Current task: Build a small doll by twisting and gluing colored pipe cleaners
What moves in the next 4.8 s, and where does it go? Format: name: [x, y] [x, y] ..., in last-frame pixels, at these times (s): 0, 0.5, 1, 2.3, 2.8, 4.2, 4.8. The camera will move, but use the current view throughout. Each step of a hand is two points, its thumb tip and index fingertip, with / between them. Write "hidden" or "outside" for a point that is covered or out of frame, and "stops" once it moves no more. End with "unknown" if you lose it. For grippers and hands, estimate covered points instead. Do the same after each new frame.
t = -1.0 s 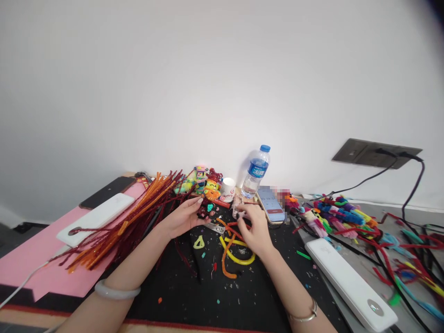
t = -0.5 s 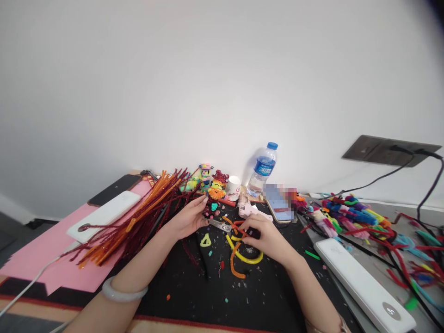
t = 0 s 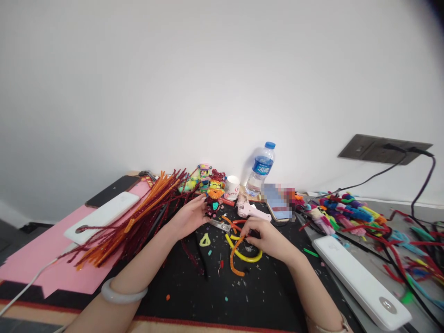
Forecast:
orange and maroon pipe cleaner doll: [216, 193] [204, 187] [203, 187] [208, 193] stops
short orange pipe cleaner: [234, 250] [224, 210] [227, 231] stops
left hand: [206, 199]/[211, 196] [208, 200]/[209, 193] [211, 204]/[211, 194] [213, 208]/[212, 195] stops
right hand: [250, 238]/[243, 239] [243, 220]/[240, 219] [257, 216]/[253, 199] [242, 224]/[237, 212] [240, 224]/[235, 211] [244, 223]/[239, 215] [244, 221]/[240, 215]

